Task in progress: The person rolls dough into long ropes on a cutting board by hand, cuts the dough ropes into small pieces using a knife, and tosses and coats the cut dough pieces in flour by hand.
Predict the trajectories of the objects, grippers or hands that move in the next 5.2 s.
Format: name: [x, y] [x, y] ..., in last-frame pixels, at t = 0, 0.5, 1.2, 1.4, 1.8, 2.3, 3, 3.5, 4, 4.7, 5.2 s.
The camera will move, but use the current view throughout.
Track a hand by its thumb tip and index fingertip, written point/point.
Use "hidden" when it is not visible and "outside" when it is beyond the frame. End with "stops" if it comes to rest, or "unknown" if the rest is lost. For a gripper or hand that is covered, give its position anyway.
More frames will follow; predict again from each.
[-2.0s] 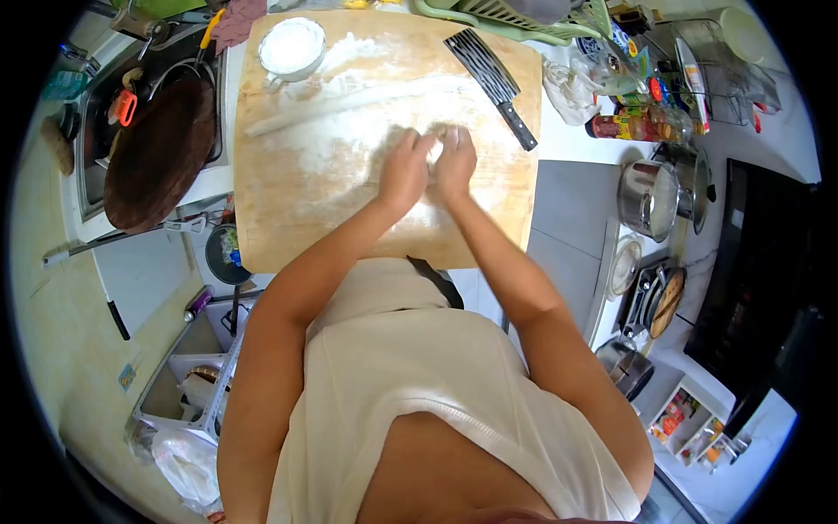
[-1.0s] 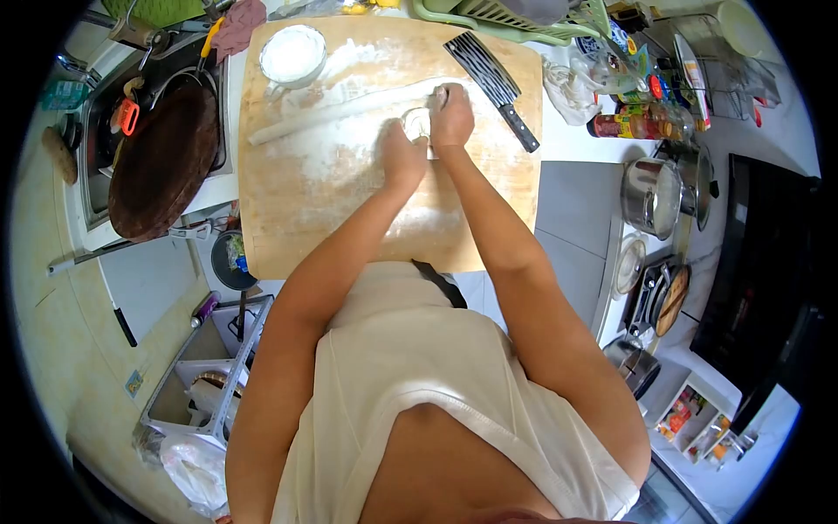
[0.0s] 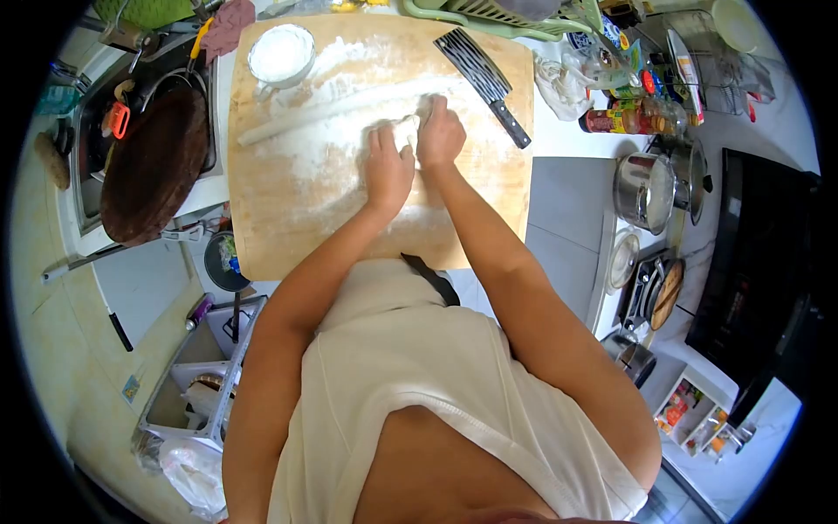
white dough piece: [407, 132] [429, 150] [424, 127] [430, 125] [421, 129] [415, 143] [407, 131] [394, 136] [398, 146] [383, 128] [388, 134]
left hand: [407, 149]/[396, 132] [416, 162]/[422, 145] [429, 147]/[409, 135] [421, 141]/[418, 123] [415, 142]/[406, 129] [411, 158]/[406, 138] [405, 149]/[389, 129] [394, 152]/[383, 133] [387, 158]/[388, 143] [386, 145]/[371, 131] [390, 155]/[371, 134]
right hand: [430, 107]/[432, 105] [443, 134]/[446, 132] [450, 88]/[454, 93] [450, 101]/[448, 101] [448, 102]/[452, 102] [434, 124]/[439, 122] [430, 100]/[436, 98] [416, 107]/[421, 113] [406, 127]/[414, 130] [398, 96]/[405, 95] [406, 105]/[409, 102]

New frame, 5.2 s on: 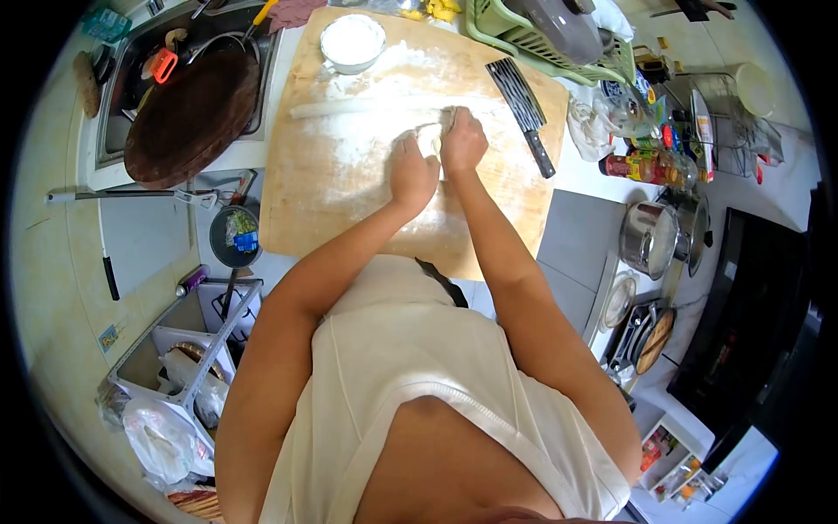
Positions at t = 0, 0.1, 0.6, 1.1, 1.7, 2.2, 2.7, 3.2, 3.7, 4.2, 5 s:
white dough piece: [431, 139] [429, 135] [428, 135] [426, 144] [422, 141] [424, 145] [430, 151] [436, 162] [433, 164] [435, 169] [437, 139]
left hand: [429, 158]/[415, 135] [426, 151]/[416, 130] [425, 150]/[415, 136] [424, 155]/[417, 138] [422, 158]/[405, 143] [423, 160]/[412, 140] [428, 167]/[421, 148] [425, 175]/[428, 156] [422, 170]/[429, 156] [425, 176]/[434, 160] [434, 149]/[430, 130]
right hand: [452, 116]/[455, 114] [450, 112]/[453, 111] [446, 112]/[452, 105] [448, 122]/[452, 120] [445, 113]/[449, 108] [442, 123]/[446, 121] [449, 130]/[450, 130] [451, 148]/[453, 145] [445, 147]/[447, 145] [445, 156]/[446, 157] [463, 113]/[464, 114]

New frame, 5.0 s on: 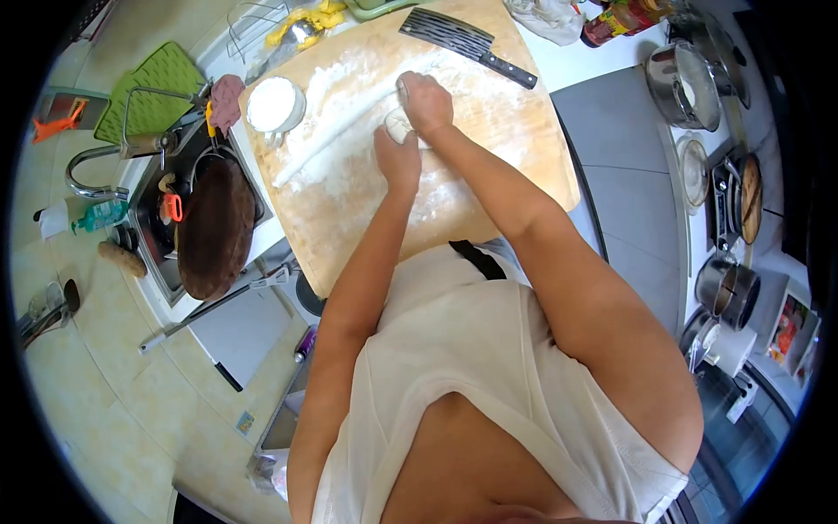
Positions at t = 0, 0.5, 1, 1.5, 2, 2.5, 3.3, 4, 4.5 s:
white dough piece: [399, 124] [401, 118] [378, 141] [378, 149] [376, 146] [380, 144] [379, 143] [375, 141] [373, 139]
left hand: [404, 134]/[390, 121] [408, 134]/[394, 126] [391, 155]/[374, 148] [381, 162]/[364, 154] [386, 164]/[368, 162] [386, 163]/[366, 152] [390, 160]/[384, 150] [379, 156]/[361, 148] [382, 156]/[358, 146]
right hand: [402, 88]/[406, 88] [412, 80]/[414, 79] [378, 105]/[379, 100] [381, 124]/[380, 116] [375, 117]/[373, 110] [379, 116]/[380, 111] [375, 133]/[376, 135] [375, 111]/[373, 107] [373, 110]/[373, 104]

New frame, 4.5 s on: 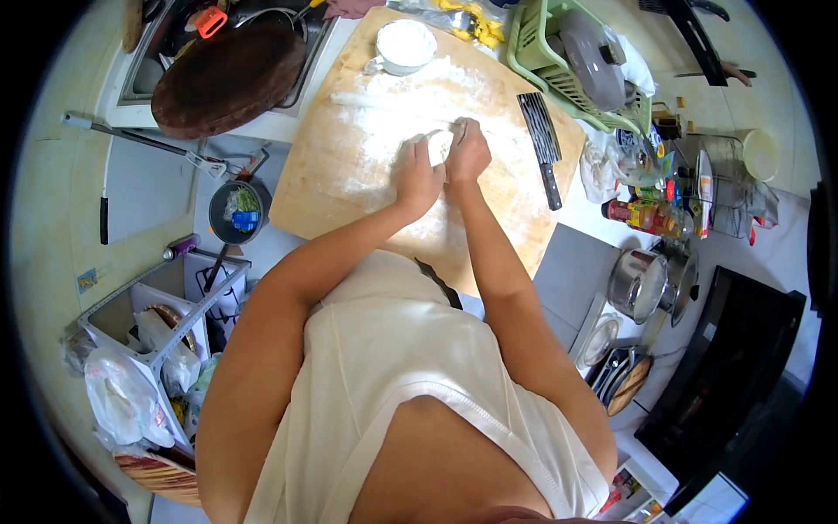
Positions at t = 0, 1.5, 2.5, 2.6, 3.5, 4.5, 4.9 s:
white dough piece: [440, 145] [447, 135] [457, 152] [454, 156] [456, 174] [547, 250] [567, 306]
left hand: [436, 163]/[429, 140] [440, 143]/[440, 126] [444, 152]/[453, 136] [439, 150]/[442, 134] [447, 176]/[448, 158] [530, 241]/[535, 216] [553, 294]/[560, 255]
right hand: [460, 128]/[463, 123] [466, 122]/[466, 119] [479, 138]/[483, 129] [478, 159]/[479, 154] [450, 190]/[455, 176] [576, 267]/[562, 263] [608, 311]/[583, 296]

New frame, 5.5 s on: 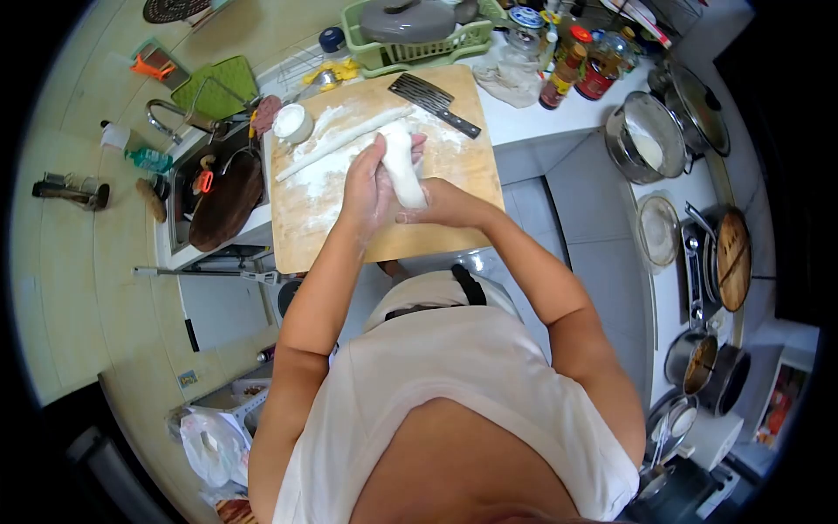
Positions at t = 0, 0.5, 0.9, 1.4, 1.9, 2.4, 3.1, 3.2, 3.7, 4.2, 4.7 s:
white dough piece: [402, 166] [404, 152] [418, 166] [396, 175] [373, 168] [363, 169] [356, 167] [356, 169] [368, 160] [383, 171] [391, 193]
left hand: [375, 129]/[410, 125] [373, 116]/[410, 123] [419, 155]/[432, 168] [410, 170]/[408, 173] [300, 164]/[307, 168] [318, 187]/[298, 181] [345, 170]/[325, 155] [344, 169]/[329, 152] [358, 157]/[344, 138] [377, 182]/[364, 158] [380, 217]/[367, 193]
right hand: [399, 202]/[406, 211] [398, 199]/[405, 211] [424, 116]/[391, 143] [403, 186]/[391, 159] [456, 134]/[443, 130] [407, 148]/[408, 135] [363, 147]/[372, 120] [363, 153]/[367, 125] [373, 141]/[377, 116] [408, 170]/[404, 144] [427, 199]/[421, 170]

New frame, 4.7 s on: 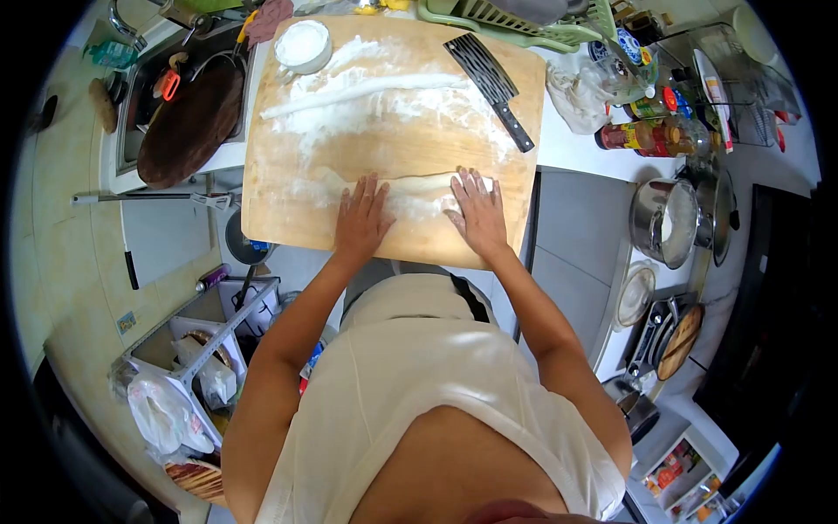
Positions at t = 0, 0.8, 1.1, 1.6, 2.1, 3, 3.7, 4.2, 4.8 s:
white dough piece: [411, 185] [377, 156] [378, 176] [378, 147] [396, 147] [408, 186] [389, 194] [373, 168] [370, 149]
left hand: [388, 208]/[382, 176] [356, 150]/[338, 126] [353, 194]/[341, 165] [342, 153]/[330, 126] [389, 130]/[377, 98] [385, 208]/[379, 178] [377, 217]/[368, 187] [341, 175]/[324, 148] [325, 145]/[312, 123]
right hand: [451, 205]/[457, 171] [391, 135]/[408, 102] [401, 185]/[411, 148] [400, 133]/[411, 100] [405, 126]/[419, 96] [450, 203]/[453, 169] [400, 212]/[403, 175] [399, 175]/[400, 141] [314, 156]/[313, 122]

